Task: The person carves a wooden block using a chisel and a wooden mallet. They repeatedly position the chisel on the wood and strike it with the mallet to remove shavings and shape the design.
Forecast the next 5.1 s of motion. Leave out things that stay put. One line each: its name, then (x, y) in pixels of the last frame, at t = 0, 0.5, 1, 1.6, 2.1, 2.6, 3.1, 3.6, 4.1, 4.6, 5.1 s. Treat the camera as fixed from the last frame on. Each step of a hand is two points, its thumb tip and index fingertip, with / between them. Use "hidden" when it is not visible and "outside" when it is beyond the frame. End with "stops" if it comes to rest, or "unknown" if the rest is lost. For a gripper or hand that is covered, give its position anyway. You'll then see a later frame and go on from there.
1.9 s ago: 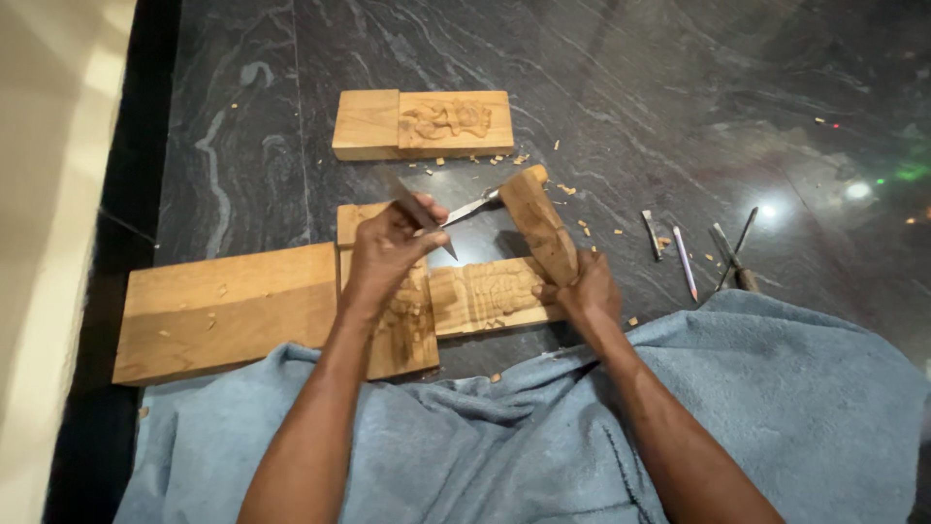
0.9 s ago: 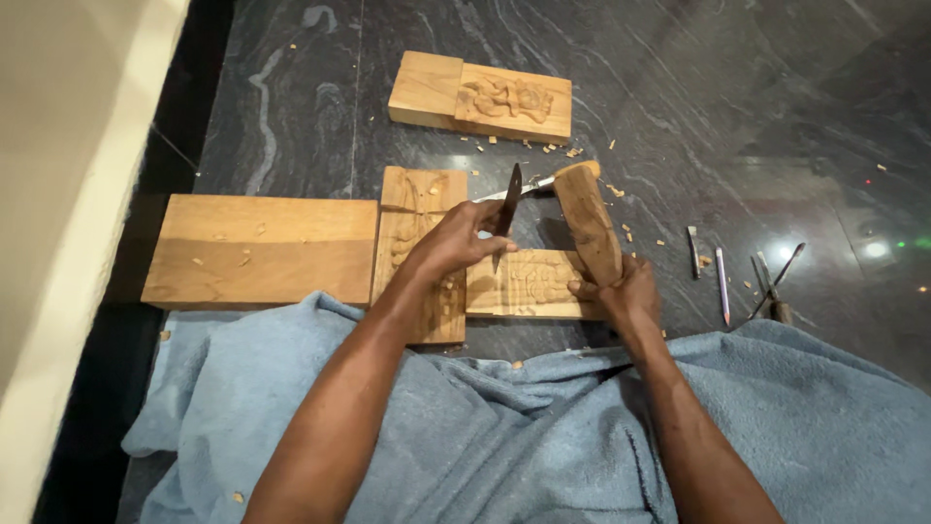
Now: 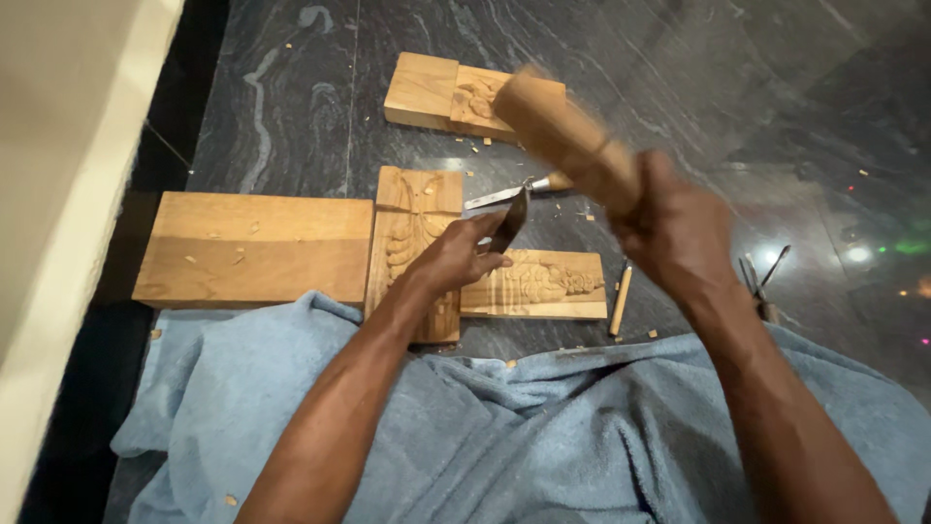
flat steel chisel blade: (508, 230) (503, 234) (503, 237) (505, 241) (461, 186) (509, 221) (511, 225) (510, 235) (502, 238) (496, 248) (510, 225)
wooden block mallet: (579, 148) (581, 155) (614, 130) (557, 212) (594, 226) (597, 226) (594, 229) (710, 112) (860, 80) (852, 98) (875, 171)
left hand: (510, 264)/(510, 213) (508, 265)/(507, 214) (507, 267)/(511, 216) (504, 267)/(508, 217) (483, 220)/(478, 180) (517, 257)/(516, 224) (515, 262)/(515, 222) (512, 270)/(514, 222) (505, 272)/(511, 227) (502, 267)/(506, 234) (515, 263)/(514, 217)
right hand: (620, 206)/(642, 166) (625, 209)/(653, 181) (642, 207)/(672, 172) (601, 262)/(619, 238) (583, 285)/(618, 263) (579, 284)/(617, 264) (579, 285)/(610, 268) (635, 207)/(690, 183) (709, 130)/(767, 101) (715, 153)/(793, 124) (737, 189)/(802, 193)

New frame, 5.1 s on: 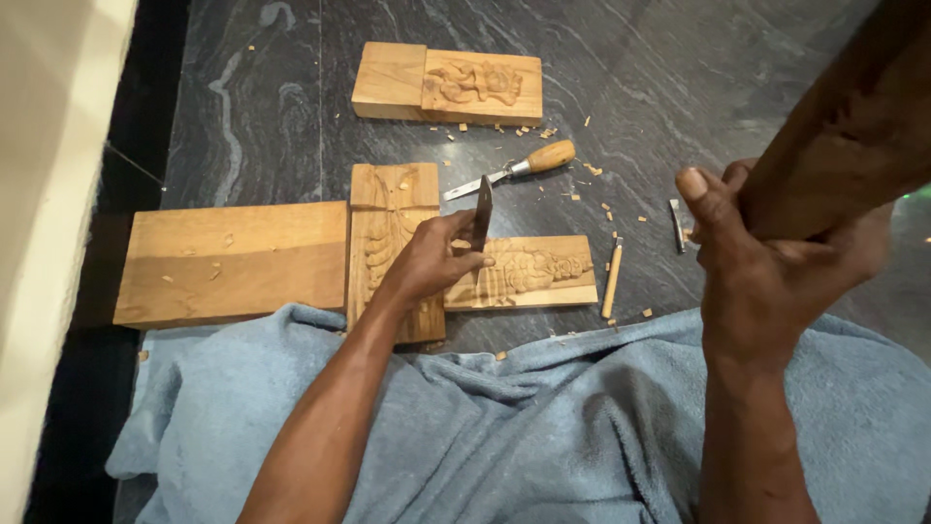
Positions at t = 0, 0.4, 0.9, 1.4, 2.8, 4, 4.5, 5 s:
flat steel chisel blade: (482, 221) (483, 223) (486, 222) (492, 233) (484, 228) (492, 237) (487, 241) (484, 244)
wooden block mallet: (844, 138) (823, 136) (823, 135) (799, 133) (772, 126) (777, 128) (629, 139) (637, 108)
left hand: (490, 261)/(485, 212) (490, 263)/(490, 216) (492, 266)/(490, 220) (488, 273)/(497, 227) (488, 268)/(486, 223) (482, 272)/(491, 235) (483, 276)/(489, 235) (487, 280)/(494, 237)
right hand: (696, 171)/(765, 170) (678, 174)/(744, 174) (685, 178)/(756, 174) (665, 176)/(723, 173) (661, 212)/(739, 160) (655, 217)/(733, 181) (609, 224)/(660, 189) (626, 205)/(672, 187)

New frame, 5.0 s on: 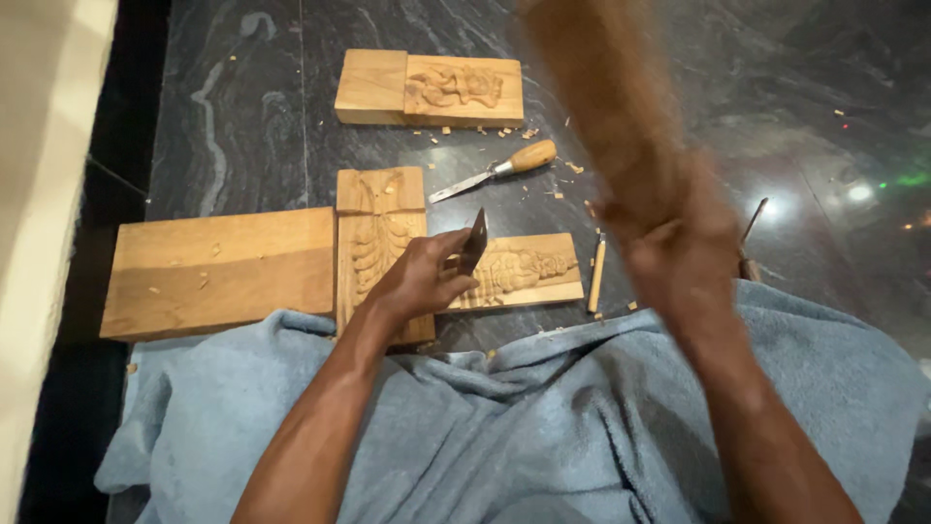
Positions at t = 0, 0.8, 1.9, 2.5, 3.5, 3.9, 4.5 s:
flat steel chisel blade: (473, 246) (470, 260) (467, 277) (473, 245) (470, 244) (480, 257) (467, 266)
wooden block mallet: (614, 109) (506, 228) (506, 250) (627, 208) (614, 211) (735, 138) (817, 130)
left hand: (476, 282)/(482, 239) (470, 281)/(476, 242) (475, 288)/(476, 253) (479, 279)/(478, 249) (473, 284)/(473, 249) (477, 296)/(482, 252) (468, 302)/(476, 251)
right hand: (607, 204)/(650, 184) (590, 230)/(598, 200) (579, 273)/(590, 256) (585, 285)/(618, 265) (578, 290)/(611, 265) (646, 243)/(701, 214) (665, 201)/(684, 199)

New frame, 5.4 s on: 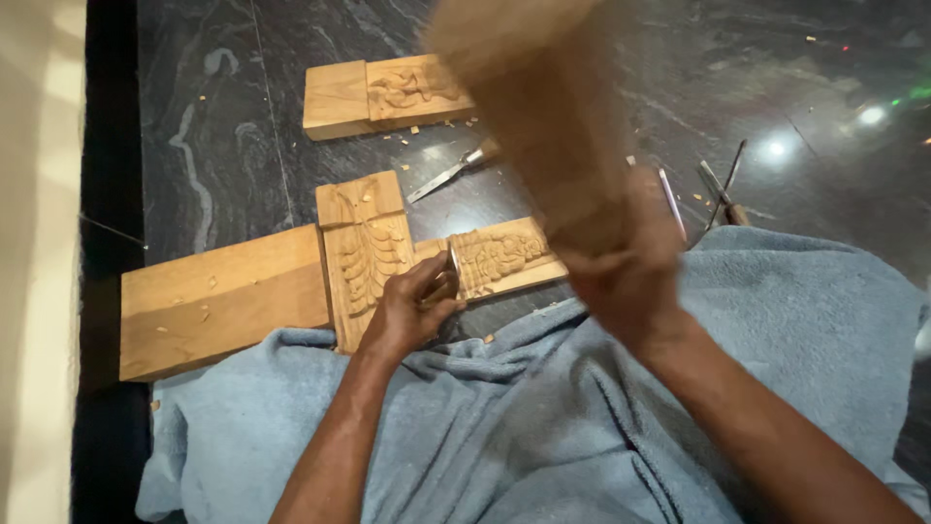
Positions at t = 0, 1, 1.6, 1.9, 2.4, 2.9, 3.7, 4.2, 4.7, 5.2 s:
flat steel chisel blade: (451, 269) (422, 244) (445, 282) (394, 233) (439, 244) (448, 252) (454, 269) (476, 214) (497, 283) (501, 282)
wooden block mallet: (553, 131) (672, 168) (485, 234) (562, 191) (708, 124) (490, 204) (501, 230) (722, 155) (723, 177) (667, 224)
left hand: (456, 300)/(449, 252) (443, 274)/(437, 233) (462, 301)/(457, 251) (435, 262)/(422, 230) (452, 269)/(445, 227) (455, 281)/(447, 232) (457, 293)/(452, 247) (487, 223)/(474, 182) (529, 284)/(524, 233) (531, 285)/(522, 236)
right hand: (565, 225)/(589, 213) (603, 247)/(644, 210) (545, 227)/(558, 212) (569, 262)/(604, 228) (624, 212)/(679, 182) (549, 236)/(557, 207) (554, 263)/(570, 240) (652, 238)/(692, 222) (651, 246)/(684, 243) (612, 296)/(639, 274)

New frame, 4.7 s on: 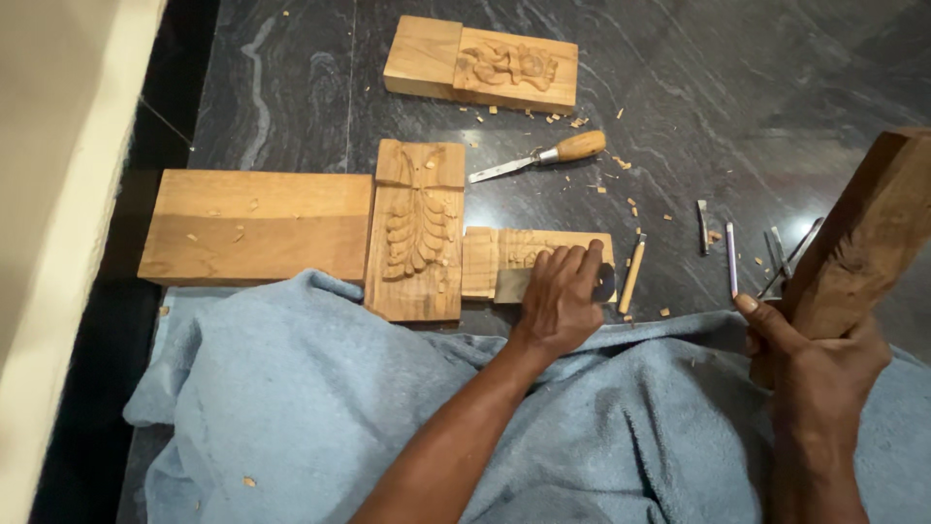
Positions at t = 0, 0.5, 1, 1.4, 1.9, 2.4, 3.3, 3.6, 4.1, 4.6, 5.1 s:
flat steel chisel blade: (554, 284) (557, 284) (556, 285) (554, 285) (553, 283) (552, 284) (551, 281) (552, 279) (587, 269) (552, 256) (552, 255)
wooden block mallet: (851, 247) (767, 277) (745, 291) (759, 284) (662, 291) (684, 283) (765, 274) (690, 277) (796, 225) (770, 238) (781, 235)
left hand: (587, 294)/(599, 243) (587, 296)/(594, 245) (599, 287)/(599, 248) (601, 282)/(598, 247) (589, 289)/(591, 244) (580, 289)/(590, 244) (578, 284)/(584, 241) (580, 282)/(582, 232) (630, 272)/(630, 219) (589, 252)/(587, 210) (585, 257)/(586, 213)
right hand: (744, 295)/(779, 302) (682, 333)/(716, 319) (668, 332)/(713, 315) (678, 328)/(723, 312) (636, 352)/(675, 316) (641, 341)/(679, 305) (664, 326)/(715, 297) (631, 342)/(677, 290) (724, 290)/(764, 265) (701, 295)/(742, 271) (715, 298)/(761, 270)

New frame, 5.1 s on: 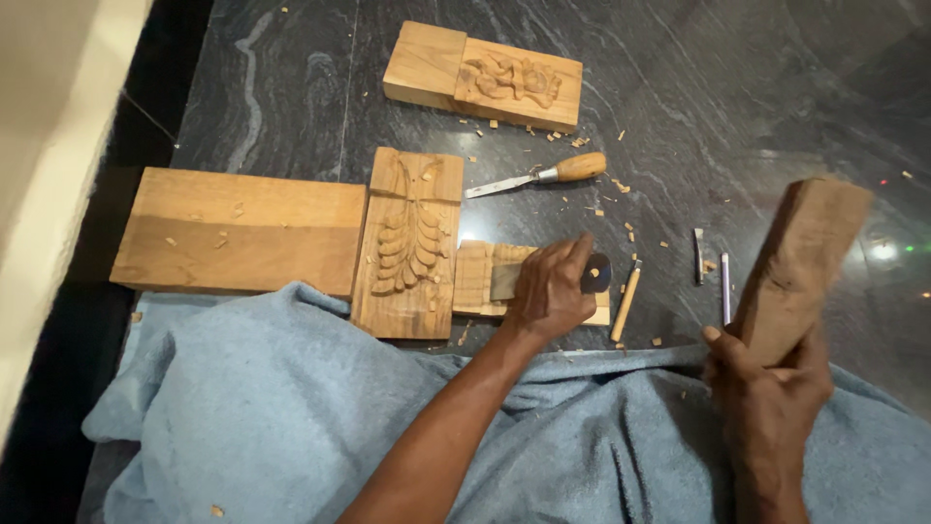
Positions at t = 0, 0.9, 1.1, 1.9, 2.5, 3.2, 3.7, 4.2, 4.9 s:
flat steel chisel blade: (551, 278) (549, 279) (547, 275) (545, 277) (564, 265) (556, 257) (557, 255) (551, 253) (546, 255)
wooden block mallet: (791, 277) (837, 271) (636, 286) (637, 288) (719, 284) (713, 279) (643, 263) (656, 260) (650, 260)
left hand: (586, 282)/(590, 237) (583, 282)/(587, 242) (580, 283)/(585, 246) (577, 284)/(578, 235) (617, 269)/(611, 240) (596, 254)/(594, 234) (593, 263)/(592, 223) (588, 261)/(586, 217) (594, 256)/(588, 219)
right hand: (719, 336)/(768, 311) (723, 322)/(723, 333) (639, 349)/(673, 303) (616, 346)/(663, 298) (662, 327)/(684, 315) (657, 329)/(681, 310) (642, 330)/(691, 275) (639, 321)/(686, 286) (621, 318)/(664, 265)

